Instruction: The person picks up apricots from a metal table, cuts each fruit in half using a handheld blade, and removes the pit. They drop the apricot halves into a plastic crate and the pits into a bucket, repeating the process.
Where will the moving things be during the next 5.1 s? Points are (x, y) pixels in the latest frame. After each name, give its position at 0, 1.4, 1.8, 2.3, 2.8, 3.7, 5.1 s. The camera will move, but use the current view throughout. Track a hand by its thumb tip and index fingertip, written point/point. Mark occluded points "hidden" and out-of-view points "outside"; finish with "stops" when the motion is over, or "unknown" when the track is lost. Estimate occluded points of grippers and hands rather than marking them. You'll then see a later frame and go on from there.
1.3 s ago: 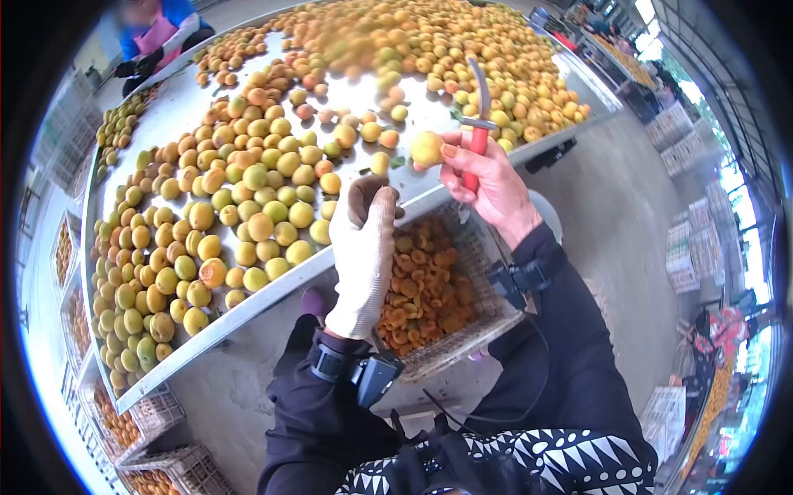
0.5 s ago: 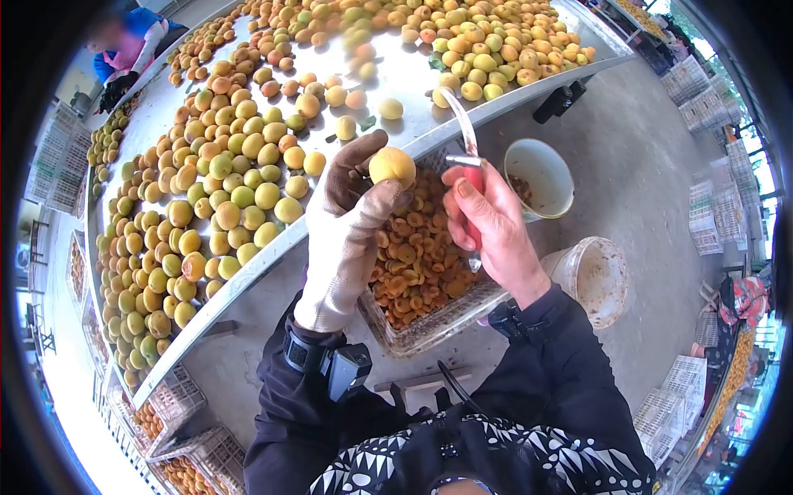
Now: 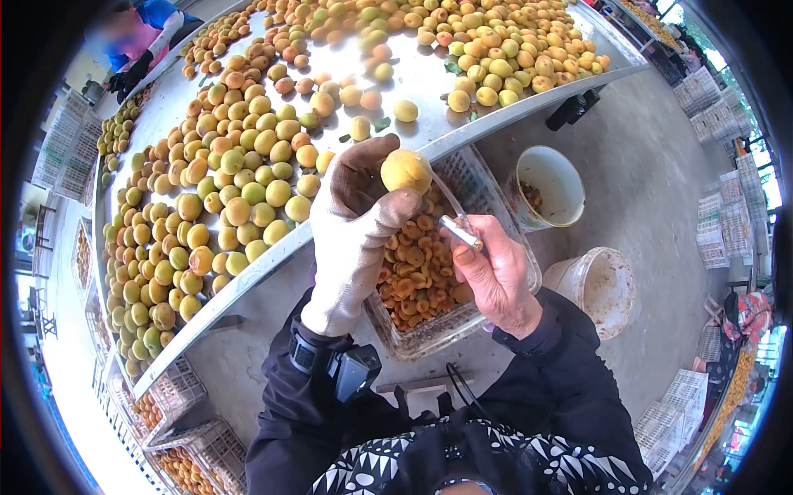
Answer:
red-handled curved knife: (461, 231) (433, 230) (429, 227) (438, 229) (439, 223) (445, 224) (440, 219)
yellow apricot: (405, 173) (387, 181) (393, 179) (391, 168) (401, 178) (408, 162) (408, 166)
left hand: (420, 197)/(390, 148) (404, 199)/(366, 155) (397, 177)/(385, 154) (387, 164)/(387, 151) (383, 168)/(402, 169) (397, 159)/(399, 140) (421, 167)/(405, 150)
right hand: (450, 251)/(452, 233) (426, 245)/(438, 235) (421, 244)/(435, 236) (429, 247)/(445, 239) (432, 233)/(446, 230) (431, 240)/(447, 233) (428, 231)/(448, 229)

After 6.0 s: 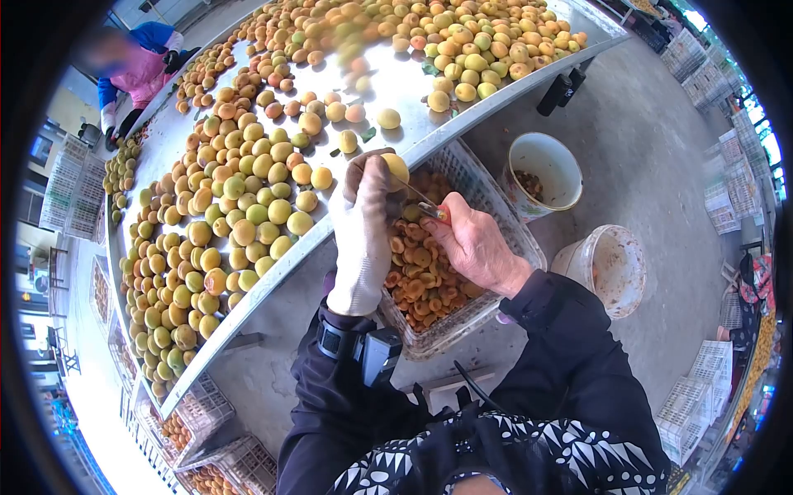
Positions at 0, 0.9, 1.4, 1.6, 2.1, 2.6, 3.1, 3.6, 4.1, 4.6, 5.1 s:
red-handled curved knife: (434, 210) (439, 213) (465, 216) (469, 164) (458, 167) (449, 173) (441, 182) (441, 195) (454, 192) (459, 173) (506, 159)
yellow apricot: (389, 172) (402, 180) (383, 165) (430, 190) hidden hidden hidden hidden (450, 219) (444, 206) (469, 187)
left hand: (379, 161)/(391, 161) (387, 167)/(404, 172) (368, 155)/(389, 163) (439, 190)/(428, 170) (433, 183)/(437, 181) (420, 174)/(438, 181) (417, 182)/(440, 190) (420, 196)/(444, 200) (438, 203)/(448, 225) (427, 183)/(445, 192) (445, 178)/(434, 162)
right hand: (427, 224)/(448, 218) (432, 228)/(452, 220) (452, 220)/(471, 221) (460, 171)/(458, 189) (445, 164)/(448, 188) (433, 174)/(449, 189) (428, 186)/(448, 197) (431, 198)/(450, 206) (437, 198)/(454, 203) (441, 189)/(461, 191) (487, 175)/(486, 177)

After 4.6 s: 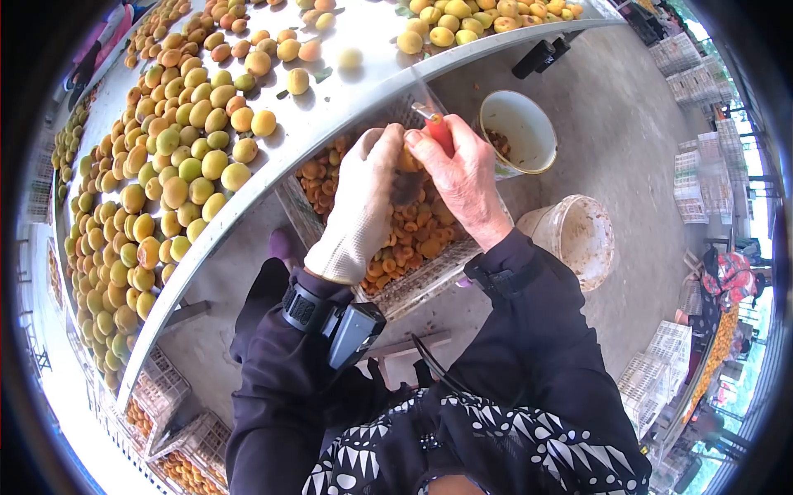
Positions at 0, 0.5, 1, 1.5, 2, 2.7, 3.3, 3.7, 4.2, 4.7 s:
red-handled curved knife: (431, 118) (492, 107) (480, 111) (466, 109) (465, 119) (441, 134) (458, 139) (503, 102) (585, 111) (566, 112)
yellow apricot: (409, 156) (443, 135) (435, 144) (441, 156) (438, 168) (425, 151) (417, 163) (396, 136) (423, 146) (430, 146)
left hand: (391, 126)/(411, 139) (414, 120)/(401, 102) (453, 163)/(428, 120) (447, 143)/(435, 127) (426, 149)/(434, 148) (412, 123)/(421, 130) (406, 134)/(424, 149) (371, 110)/(407, 120) (388, 126)/(434, 133) (417, 131)/(436, 124)
right hand: (408, 134)/(431, 139) (466, 123)/(464, 125) (450, 129)/(445, 135) (451, 129)/(441, 143) (445, 134)/(432, 140) (429, 157)/(429, 153) (434, 162)/(423, 143) (475, 108)/(471, 117) (572, 75)/(537, 131) (552, 73)/(524, 130)

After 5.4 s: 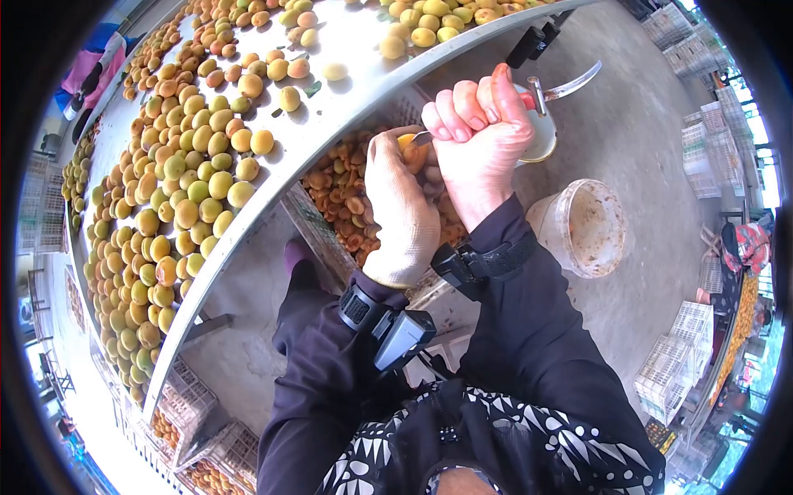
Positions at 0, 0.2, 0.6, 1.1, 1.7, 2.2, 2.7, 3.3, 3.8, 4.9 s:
red-handled curved knife: (530, 99) (530, 101) (528, 102) (526, 102) (523, 102) (518, 97) (501, 92) (516, 108) (511, 117) (525, 139)
yellow apricot: (413, 151) (413, 153) (411, 155) (411, 154) (417, 156) (411, 153) (411, 159) (400, 153) (410, 153) (437, 189)
left hand: (379, 132)/(411, 130) (378, 133)/(411, 136) (375, 136)/(411, 145) (380, 133)/(406, 144) (396, 131)/(416, 142) (393, 129)/(415, 137) (410, 157)/(421, 130) (375, 126)/(406, 133) (387, 130)/(409, 134) (440, 216)/(455, 173)

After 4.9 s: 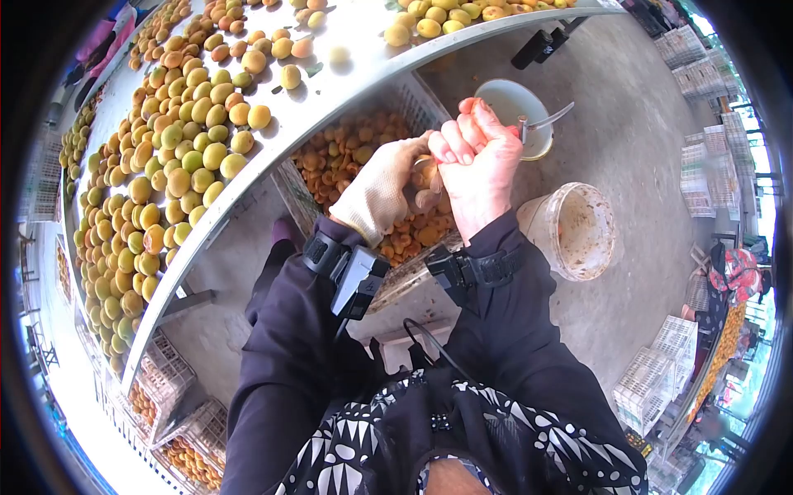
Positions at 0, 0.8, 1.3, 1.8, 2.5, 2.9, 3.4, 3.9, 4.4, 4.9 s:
red-handled curved knife: (517, 130) (462, 120) (465, 125) (465, 140) (449, 136) (487, 147) (521, 92) (283, 28) (230, 50) (282, 32)
yellow apricot: (426, 173) (420, 112) hidden hidden (407, 123) hidden hidden hidden hidden hidden
golden-yellow apricot: (254, 61) (254, 61) (254, 61) (254, 61) (254, 61) (254, 61) (254, 61) (254, 61) (251, 62) (294, 57)
left hand: (427, 199)/(446, 159) (397, 77)/(422, 82) (441, 126)/(435, 98) (426, 119)/(427, 111) (386, 96)/(409, 108) (369, 131)/(387, 139) (393, 125)/(403, 133) (335, 128)/(353, 131) (312, 147)/(338, 148) (257, 140)/(283, 136)
right hand: (485, 100)/(470, 105) (423, 110)/(413, 134) (434, 120)/(421, 139) (422, 139)/(416, 141) (411, 142)/(417, 157) (442, 151)/(447, 154) (492, 94)/(493, 93) (277, 44)/(291, 34) (232, 64)/(240, 52) (281, 64)/(281, 41)

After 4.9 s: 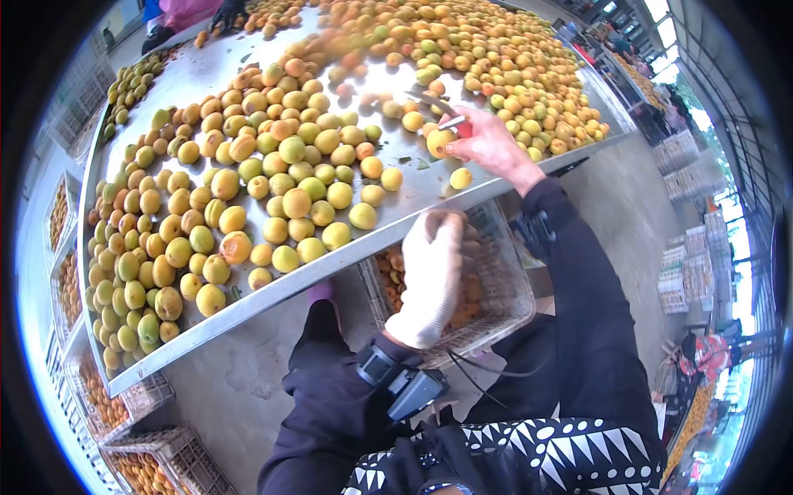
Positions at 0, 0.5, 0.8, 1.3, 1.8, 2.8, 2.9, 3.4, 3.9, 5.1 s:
red-handled curved knife: (456, 123) (526, 242) (550, 234) (536, 261) (533, 265) (509, 258) (507, 259) (509, 250) stops
golden-yellow apricot: (440, 142) (487, 217) (484, 199) (500, 211) (507, 218) (487, 216) (488, 217) (488, 211) (487, 209) (500, 219)
left hand: (456, 217)/(465, 221) (514, 238)/(488, 198) (510, 216)/(486, 178) (533, 230)/(505, 185) (537, 241)/(513, 192) (523, 222)/(501, 198) (520, 217)/(504, 202) (519, 207)/(503, 202) (527, 219)/(505, 200) (528, 229)/(508, 195)
right hand: (448, 150)/(447, 127) (501, 240)/(507, 209) (528, 242)/(526, 230) (522, 267)/(528, 252) (524, 271)/(525, 265) (503, 264)/(509, 263) (502, 266)/(509, 265) (504, 256)/(512, 259) (509, 254)/(515, 261) (502, 255)/(512, 257)

